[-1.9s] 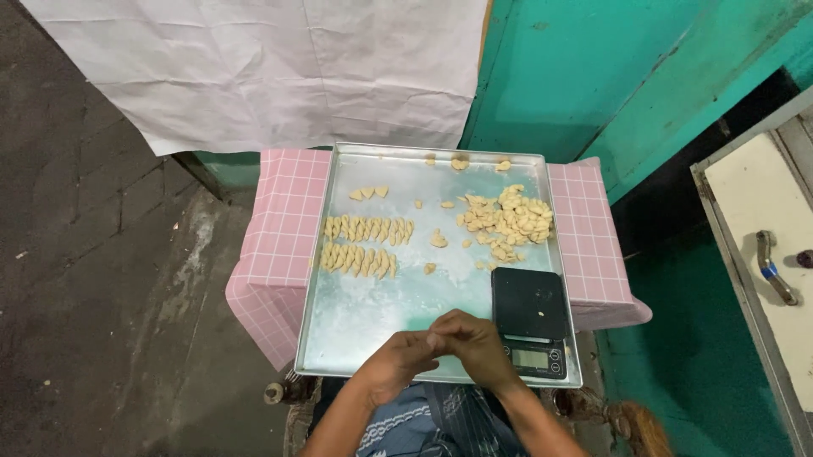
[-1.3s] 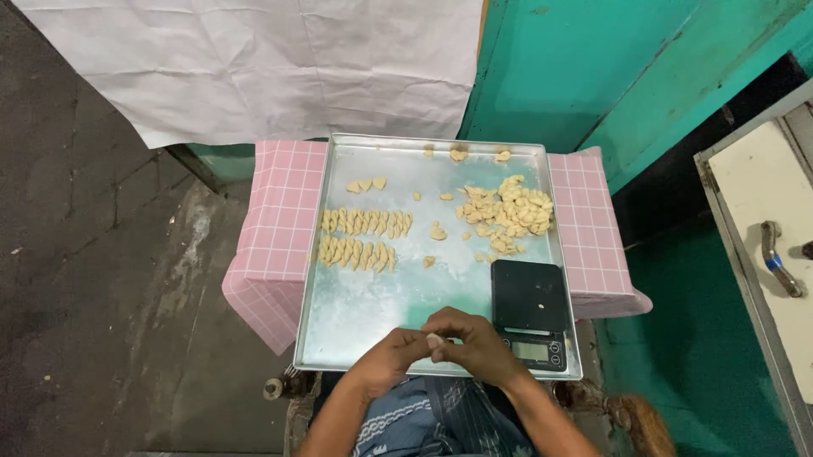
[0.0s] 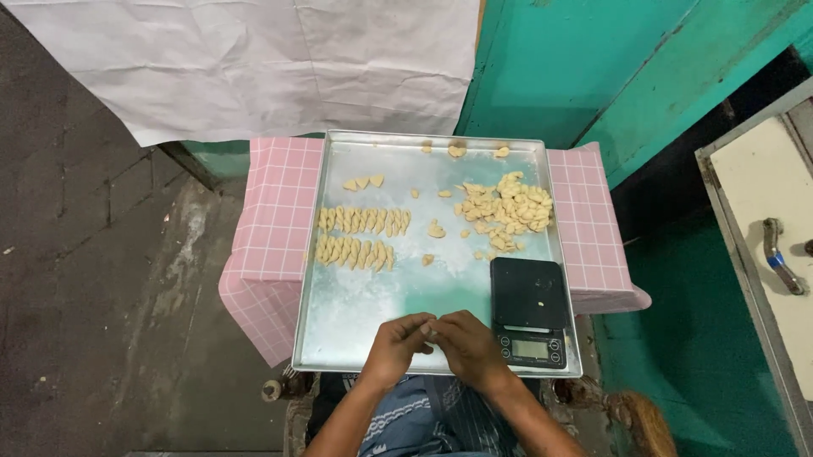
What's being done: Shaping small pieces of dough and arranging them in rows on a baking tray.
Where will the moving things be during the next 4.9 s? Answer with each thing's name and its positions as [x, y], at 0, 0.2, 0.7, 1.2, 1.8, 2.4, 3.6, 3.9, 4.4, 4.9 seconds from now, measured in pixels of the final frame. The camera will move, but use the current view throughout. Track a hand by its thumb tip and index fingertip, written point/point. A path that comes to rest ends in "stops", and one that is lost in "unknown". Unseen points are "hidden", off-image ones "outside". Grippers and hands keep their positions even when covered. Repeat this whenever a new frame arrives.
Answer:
dough piece shaped into a thin strip: [427, 329] [427, 329] [424, 333] [428, 342] [436, 345] stops
left hand: [430, 326]/[439, 320] [431, 326]/[438, 329] [426, 331]/[433, 329] [429, 342]/[436, 338] [435, 342]/[441, 345] [442, 337]/[444, 353] [435, 343]/[437, 360] [439, 353]/[443, 344] [438, 344]/[443, 338] [436, 350]/[437, 337]
right hand: [431, 338]/[427, 324] [434, 335]/[427, 325] [432, 340]/[423, 322] [437, 351]/[425, 338] [443, 350]/[436, 345] [448, 347]/[443, 344] [447, 353]/[445, 359] [443, 364]/[438, 335] [446, 349]/[442, 338] [445, 351]/[442, 341]

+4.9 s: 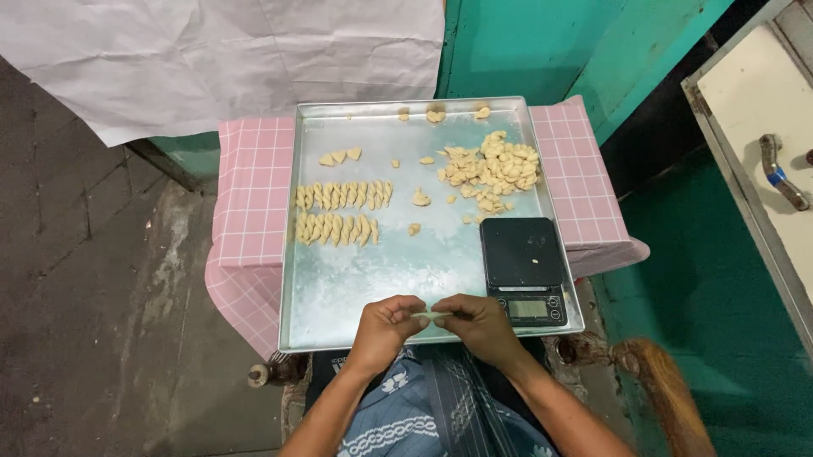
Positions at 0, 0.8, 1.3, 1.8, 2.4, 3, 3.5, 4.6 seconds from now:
dough piece shaped into a thin strip: [432, 315] [427, 284] hidden hidden [425, 270] hidden hidden hidden
small dough lump: [414, 228] [425, 214] [432, 209] stops
left hand: [427, 320]/[427, 307] [421, 212]/[421, 197] [450, 361]/[429, 338] [448, 354]/[431, 343] [448, 351]/[429, 343] [448, 356]/[429, 348] [448, 355]/[431, 345] [437, 345]/[431, 345]
right hand: [437, 320]/[433, 311] [430, 280]/[428, 278] [406, 277]/[422, 240] [430, 234]/[428, 219] [425, 270]/[422, 267] [391, 235]/[420, 197] [390, 221]/[417, 185] [385, 218]/[409, 178]

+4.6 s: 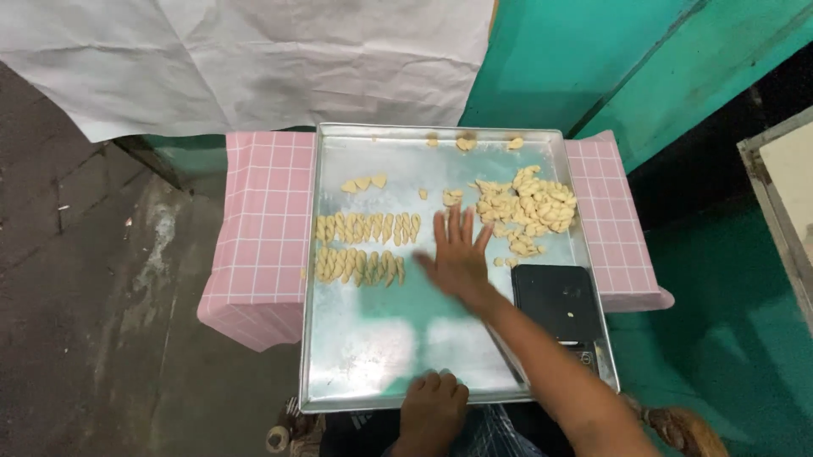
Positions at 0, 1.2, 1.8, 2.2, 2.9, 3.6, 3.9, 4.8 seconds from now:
left hand: [462, 392]/[455, 393] [459, 391]/[454, 397] [455, 400]/[450, 401] [457, 402]/[451, 402] [456, 391]/[450, 398] [460, 410]/[453, 399] [456, 398]/[452, 400] [452, 394]/[450, 398]
right hand: [413, 255]/[439, 212] [412, 272]/[433, 231] [411, 290]/[429, 246] [409, 231]/[429, 190] [405, 293]/[429, 243] [413, 324]/[433, 276] [457, 275]/[476, 230] [409, 247]/[429, 209]

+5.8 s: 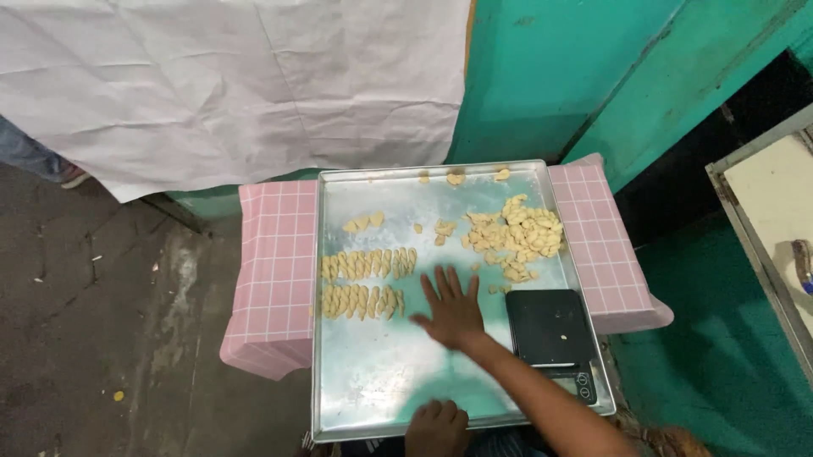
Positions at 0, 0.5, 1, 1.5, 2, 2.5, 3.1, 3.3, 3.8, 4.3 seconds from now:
left hand: [465, 428]/[458, 422] [482, 380]/[459, 339] [466, 349]/[459, 306] [460, 337]/[453, 300] [468, 355]/[448, 316] [471, 371]/[446, 327] [466, 368]/[452, 323] [459, 355]/[452, 314] [446, 340]/[445, 300] [466, 355]/[443, 316]
right hand: [411, 317]/[424, 275] [487, 345]/[481, 304] [433, 339]/[448, 293] [437, 337]/[448, 292] [441, 357]/[448, 313] [459, 342]/[467, 304] [450, 351]/[453, 313] [438, 354]/[448, 307] [437, 352]/[447, 302] [458, 352]/[466, 308]

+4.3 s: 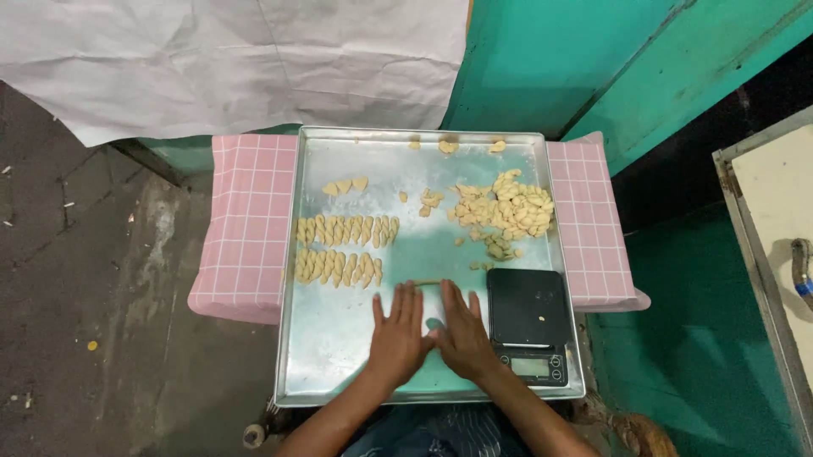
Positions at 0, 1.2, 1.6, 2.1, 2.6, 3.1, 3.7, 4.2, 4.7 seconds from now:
left hand: [440, 332]/[420, 291] [444, 302]/[425, 264] [444, 300]/[426, 265] [421, 288]/[416, 278] [426, 304]/[409, 296] [422, 303]/[422, 282] [423, 295]/[419, 272] [429, 302]/[423, 276] [427, 308]/[420, 281]
right hand: [431, 329]/[444, 284] [409, 303]/[427, 258] [412, 300]/[429, 258] [425, 304]/[433, 274] [439, 304]/[432, 301] [423, 319]/[432, 288] [433, 307]/[434, 273] [426, 309]/[426, 272] [429, 312]/[429, 278]

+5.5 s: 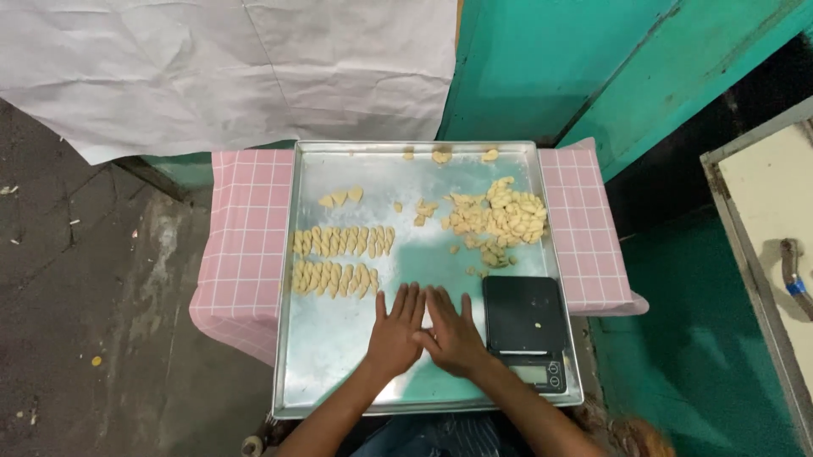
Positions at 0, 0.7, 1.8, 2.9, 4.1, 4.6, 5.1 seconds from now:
left hand: [430, 327]/[424, 293] [453, 400]/[432, 357] [454, 401]/[436, 365] [454, 399]/[433, 364] [452, 400]/[435, 362] [435, 406]/[434, 406] [435, 409]/[434, 408]
right hand: [410, 338]/[426, 291] [391, 314]/[409, 267] [396, 284]/[419, 241] [397, 278]/[425, 230] [393, 337]/[412, 282] [394, 331]/[411, 278] [394, 327]/[415, 272]

